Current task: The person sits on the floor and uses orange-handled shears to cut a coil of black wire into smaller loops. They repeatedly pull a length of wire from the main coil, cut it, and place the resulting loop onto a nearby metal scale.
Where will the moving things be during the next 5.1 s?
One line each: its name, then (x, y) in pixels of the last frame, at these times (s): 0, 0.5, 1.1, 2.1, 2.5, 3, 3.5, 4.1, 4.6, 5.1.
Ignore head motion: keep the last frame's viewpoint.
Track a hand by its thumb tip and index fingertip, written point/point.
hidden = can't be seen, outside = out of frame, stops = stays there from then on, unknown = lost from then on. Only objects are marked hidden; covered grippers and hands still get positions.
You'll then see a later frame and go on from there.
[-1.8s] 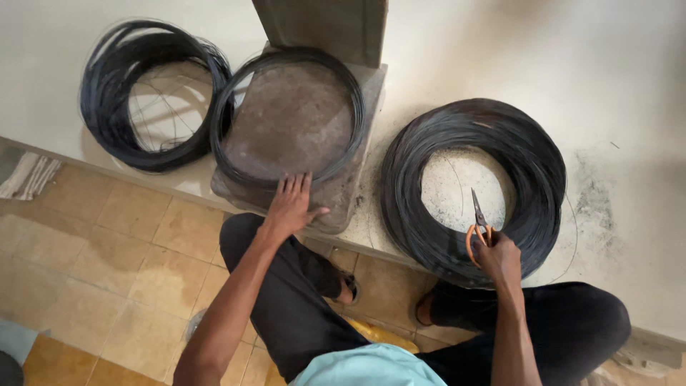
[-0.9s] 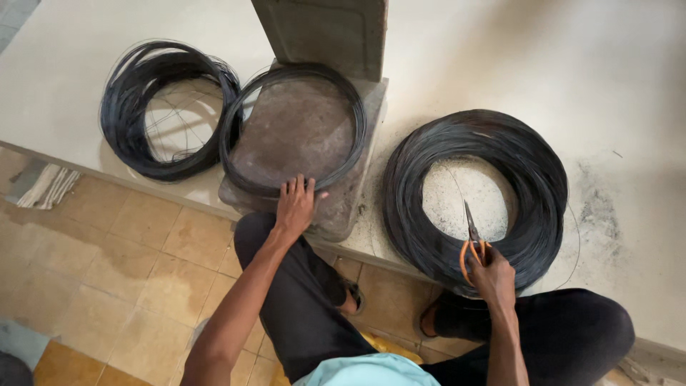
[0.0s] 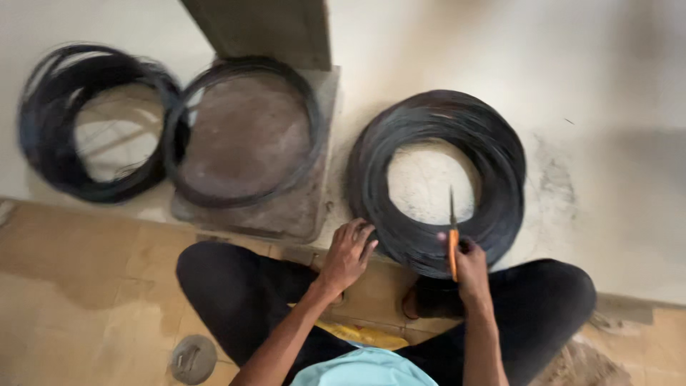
orange-handled shears: (453, 233) (469, 240) (451, 196) (459, 195) stops
thin loop of black wire: hidden hidden hidden hidden hidden (441, 190) (463, 186) (470, 184) (485, 166) (449, 129)
left hand: (375, 240)/(374, 227) (379, 157)/(374, 137) (417, 97)/(416, 100) (412, 130)/(410, 114) (398, 241)/(399, 236) (400, 231)/(400, 227) (405, 254)/(415, 253) (391, 163)/(365, 147) (399, 124)/(398, 109) (396, 74)/(400, 71)
right hand: (441, 239)/(446, 246) (443, 248)/(455, 254) (448, 213)/(456, 211) (403, 260)/(418, 236) (409, 248)/(414, 251) (476, 249)/(462, 257) (544, 225)/(527, 231) (560, 233)/(544, 236) (586, 210)/(574, 213) (527, 212)/(527, 215)

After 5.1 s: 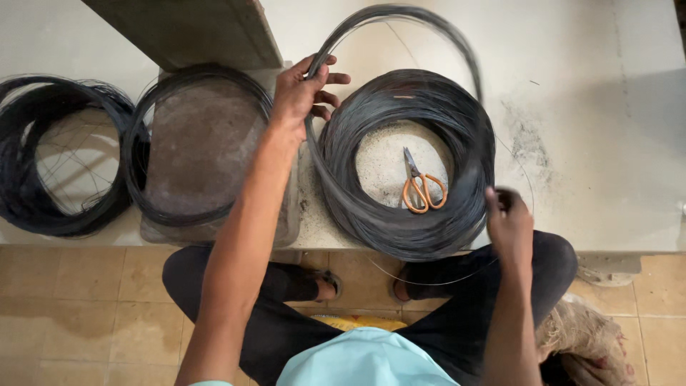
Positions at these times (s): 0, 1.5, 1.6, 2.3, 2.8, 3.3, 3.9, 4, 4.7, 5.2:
orange-handled shears: (418, 181) (418, 181) (418, 181) (418, 181) (418, 181) (421, 173) (432, 118) (428, 107) (422, 78) (424, 97)
thin loop of black wire: (394, 116) (404, 156) (409, 156) (420, 130) (422, 131) (423, 126) (430, 130) (428, 128) (415, 123) (412, 124)
left hand: (330, 67)/(335, 62) (314, 158)/(316, 153) (328, 149)/(321, 143) (316, 130)/(318, 129) (334, 132)/(340, 127) (356, 128)/(345, 126) (341, 124)/(348, 116) (342, 126)/(349, 117) (333, 121)/(340, 113) (333, 117)/(339, 109)
right hand: (487, 189)/(491, 191) (503, 225)/(483, 217) (506, 223)/(489, 213) (511, 195)/(512, 187) (506, 190)/(525, 193) (427, 193)/(438, 187) (406, 125)/(411, 112) (403, 114)/(409, 105) (404, 66)/(406, 69) (401, 93)/(403, 99)

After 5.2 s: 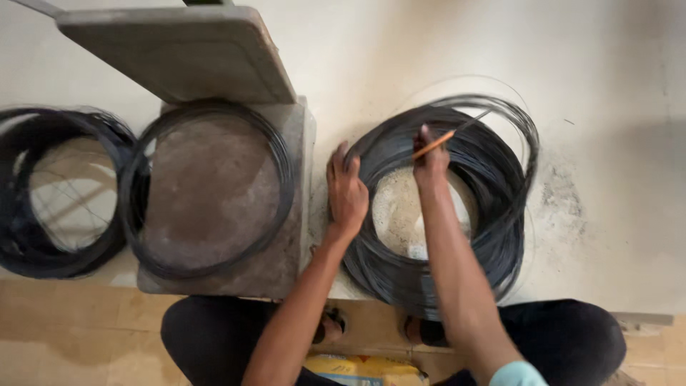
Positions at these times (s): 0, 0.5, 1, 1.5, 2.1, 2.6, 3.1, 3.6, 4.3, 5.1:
orange-handled shears: (450, 135) (443, 178) (415, 207) (433, 207) stops
thin loop of black wire: (442, 180) (431, 195) (422, 201) (421, 204) (421, 217) (423, 226) (421, 218) (432, 243) (468, 235) (471, 230)
left hand: (352, 167)/(359, 158) (407, 188)/(405, 180) (391, 192)/(403, 181) (395, 191)/(402, 185) (344, 175)/(333, 181) (336, 183)/(329, 181) (394, 297)/(410, 273) (418, 301)/(426, 294) (360, 233)/(321, 212) (360, 211)/(353, 203)
right hand: (423, 127)/(425, 132) (416, 169)/(419, 177) (407, 203)/(398, 221) (422, 200)/(414, 227) (416, 284)/(422, 291) (437, 296)/(426, 322) (425, 308)/(424, 321) (443, 301)/(440, 295) (543, 258)/(541, 254) (563, 250)/(576, 238)

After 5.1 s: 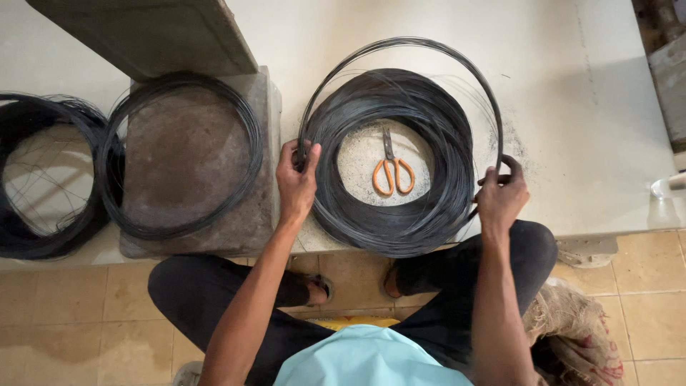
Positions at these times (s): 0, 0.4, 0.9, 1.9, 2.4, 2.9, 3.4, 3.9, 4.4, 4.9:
thin loop of black wire: (400, 139) (416, 132) (417, 126) (220, 161) (151, 197) (151, 197) (151, 197) (166, 198) (184, 183) (356, 177)
left hand: (314, 146)/(308, 143) (315, 149)/(301, 130) (304, 140)/(292, 114) (131, 157)/(130, 153) (125, 174)/(125, 162) (244, 262)/(244, 239) (242, 260)/(243, 244) (114, 220)/(99, 225) (116, 208)/(112, 209) (286, 190)/(287, 191)
right hand: (491, 169)/(500, 157) (521, 152)/(529, 144) (532, 147)/(533, 136) (314, 164)/(317, 154) (281, 149)/(311, 150) (347, 181)/(371, 161) (310, 223)/(316, 211) (277, 190)/(298, 197) (296, 191)/(305, 189) (453, 205)/(464, 202)

